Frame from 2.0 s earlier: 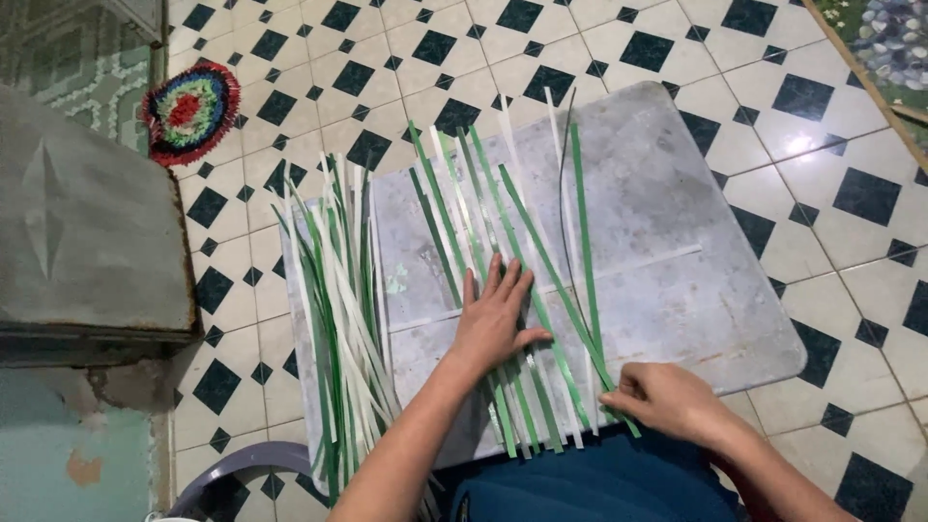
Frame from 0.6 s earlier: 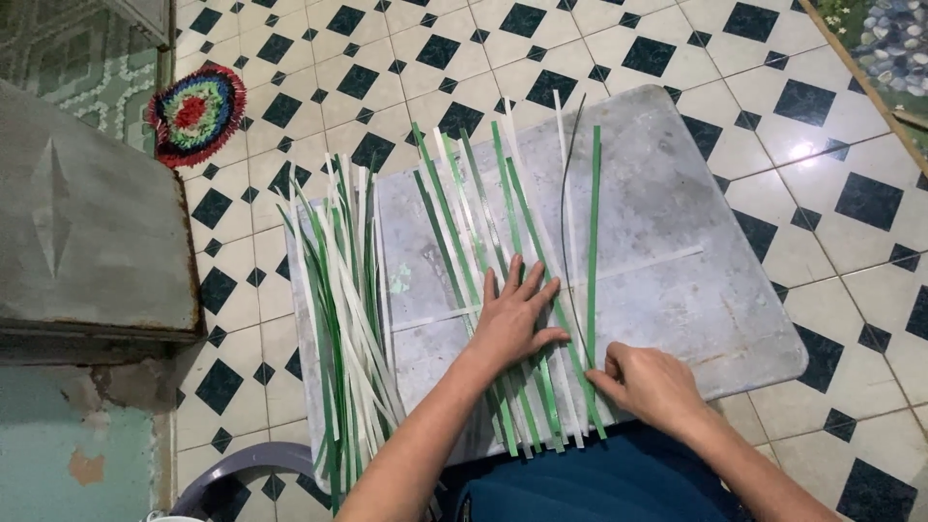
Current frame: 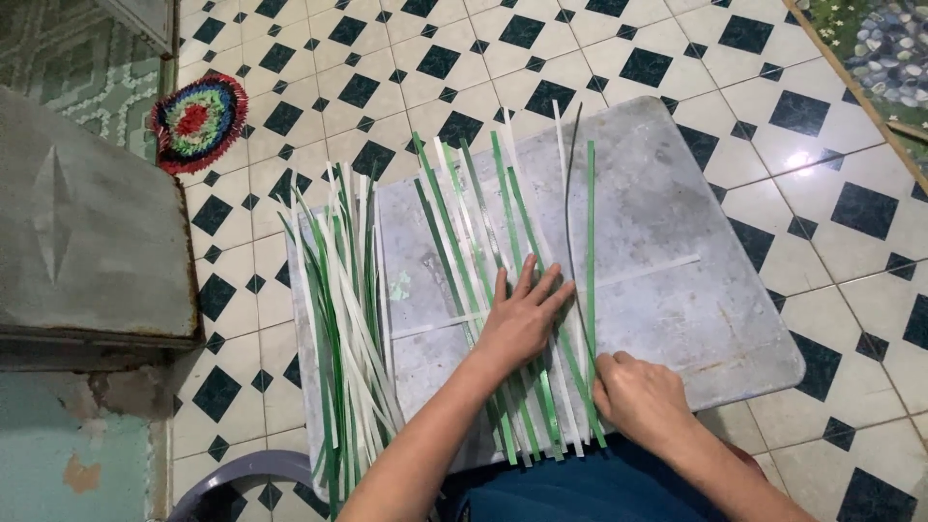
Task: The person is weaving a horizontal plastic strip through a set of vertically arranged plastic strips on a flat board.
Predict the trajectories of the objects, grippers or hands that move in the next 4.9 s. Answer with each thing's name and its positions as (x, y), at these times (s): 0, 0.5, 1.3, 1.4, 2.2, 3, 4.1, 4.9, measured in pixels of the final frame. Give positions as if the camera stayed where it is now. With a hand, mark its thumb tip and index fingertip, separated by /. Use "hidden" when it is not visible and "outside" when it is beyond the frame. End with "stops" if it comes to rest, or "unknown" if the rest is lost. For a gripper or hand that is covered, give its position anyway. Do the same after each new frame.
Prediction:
green plastic strip: (590, 278) (590, 278) (600, 279) (599, 279) (609, 277) stops
left hand: (545, 316)/(573, 282) (543, 311)/(574, 288) (550, 309)/(561, 277) (549, 309)/(560, 276) (550, 310)/(573, 288) (554, 307)/(574, 305) (554, 299)/(572, 288) (562, 300)/(581, 293)
right hand: (600, 377)/(614, 383) (597, 358)/(611, 363) (595, 329)/(600, 324) (583, 337)/(595, 337) (585, 330)/(588, 330) (601, 323)/(601, 320) (607, 325)/(624, 310) (593, 323)/(595, 313)

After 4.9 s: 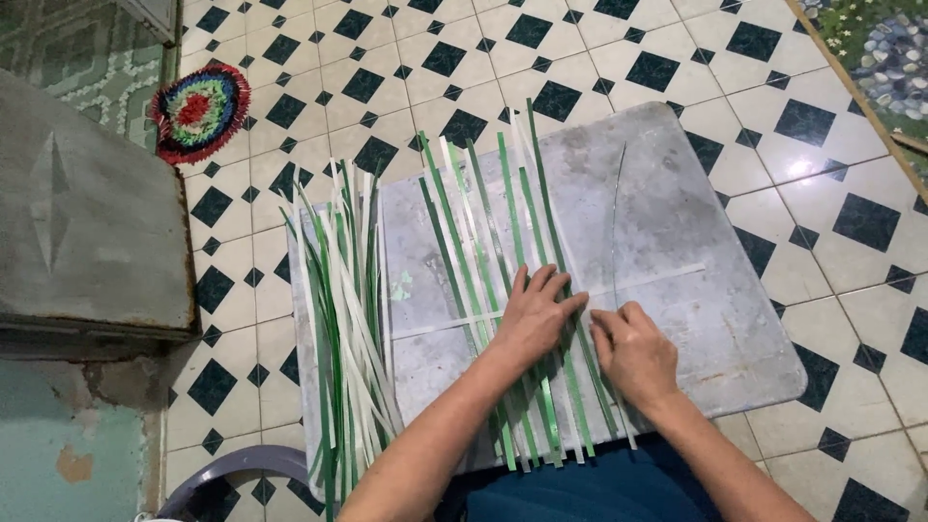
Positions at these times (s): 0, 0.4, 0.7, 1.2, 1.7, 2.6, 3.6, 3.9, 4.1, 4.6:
green plastic strip: (615, 284) (617, 288) (682, 271) (712, 287) (637, 294) (644, 295) (714, 289) (708, 276) (649, 296) (642, 294)
left hand: (567, 305)/(585, 299) (568, 305)/(586, 300) (564, 307)/(585, 301) (564, 309)/(584, 301) (563, 308)/(585, 300) (544, 313)/(569, 250) (533, 305)/(574, 256) (531, 295)/(556, 252) (555, 313)/(551, 269) (577, 340)/(552, 272)
right hand: (597, 329)/(599, 319) (624, 321)/(635, 325) (688, 299)/(697, 292) (719, 311)/(726, 300) (647, 321)/(652, 308) (653, 319)/(659, 309) (714, 315)/(718, 315) (715, 308)/(719, 301) (661, 321)/(668, 307) (592, 361)/(615, 365)

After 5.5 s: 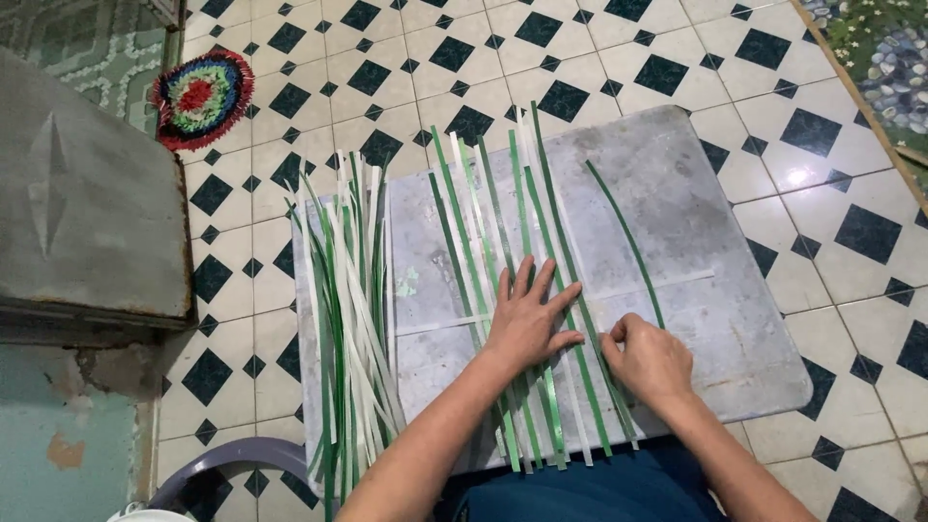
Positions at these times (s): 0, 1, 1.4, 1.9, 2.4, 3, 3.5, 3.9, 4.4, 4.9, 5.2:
green plastic strip: (651, 296) (651, 296) (651, 296) (678, 281) (624, 294) (616, 303) stops
white plastic strip: (580, 283) (628, 275) (681, 283) (697, 274) (625, 268) (617, 262) (625, 251) (673, 251) (684, 248) stops
left hand: (588, 339)/(581, 284) (586, 342)/(554, 267) (591, 333)/(563, 262) (576, 339)/(556, 268) (576, 336)/(552, 267) (478, 330)/(450, 291) (578, 405)/(541, 337) (583, 401)/(545, 337) (567, 397)/(523, 337) (556, 399)/(518, 341) (555, 398)/(518, 341)
right hand: (606, 339)/(617, 344) (652, 332)/(657, 331) (673, 328)/(678, 344) (687, 326)/(686, 324) (631, 335)/(642, 319) (627, 336)/(644, 322) (631, 328)/(639, 317) (670, 321)/(676, 314) (692, 318)/(695, 312) (700, 321)/(702, 319) (699, 323)/(704, 319)

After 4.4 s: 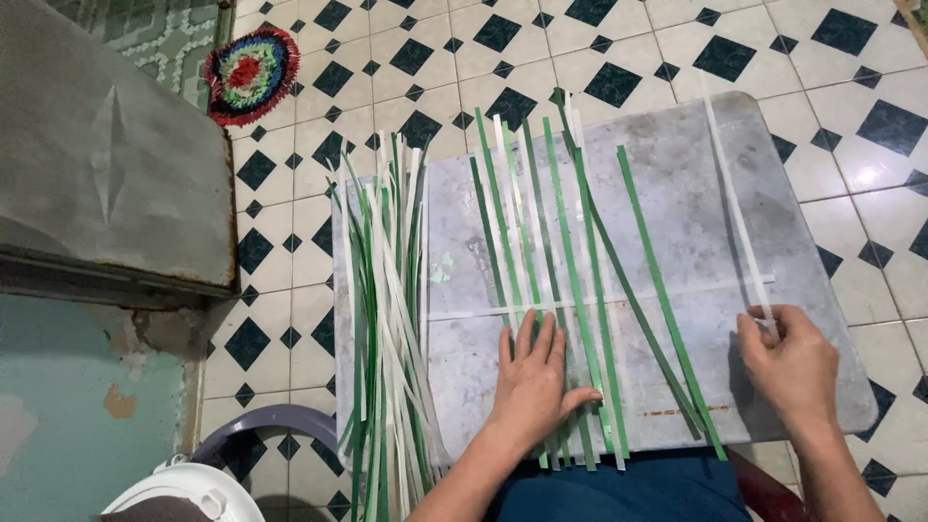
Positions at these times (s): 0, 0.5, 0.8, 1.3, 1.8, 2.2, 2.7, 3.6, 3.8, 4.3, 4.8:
white plastic strip: (745, 246) (746, 244) (744, 244) (737, 247) (736, 248) (735, 248) (731, 251) (730, 264) stops
left hand: (604, 394)/(560, 329) (591, 395)/(554, 332) (590, 394)/(554, 332) (591, 394)/(556, 331) (588, 397)/(555, 333) (584, 390)/(553, 328) (536, 361)/(521, 322) (525, 365)/(503, 324) (512, 361)/(482, 327) (509, 369)/(489, 332) (538, 350)/(519, 296)
right hand: (747, 322)/(751, 316) (756, 326)/(758, 323) (753, 328)/(760, 324) (753, 330)/(763, 327) (752, 330)/(764, 324) (752, 329)/(762, 322) (741, 335)/(763, 332) (611, 392)/(623, 375) (610, 396)/(623, 383) (612, 393)/(635, 398) (617, 381)/(641, 385)

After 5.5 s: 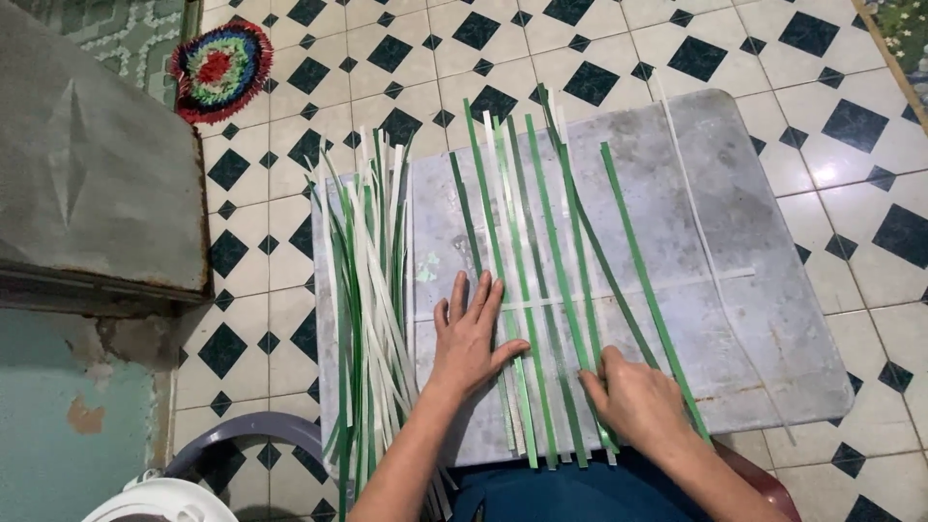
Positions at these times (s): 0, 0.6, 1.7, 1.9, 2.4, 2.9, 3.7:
white plastic strip: (539, 290) (539, 290) (552, 291) (552, 292) (558, 315) (780, 407) (563, 289)
left hand: (529, 344)/(499, 281) (536, 342)/(509, 277) (559, 351)/(544, 289) stops
right hand: (582, 376)/(607, 378) (582, 382)/(608, 393) (568, 387)/(582, 385) (573, 389)/(582, 386) (587, 413)/(602, 418) (820, 490)/(809, 504) (568, 383)/(569, 387)

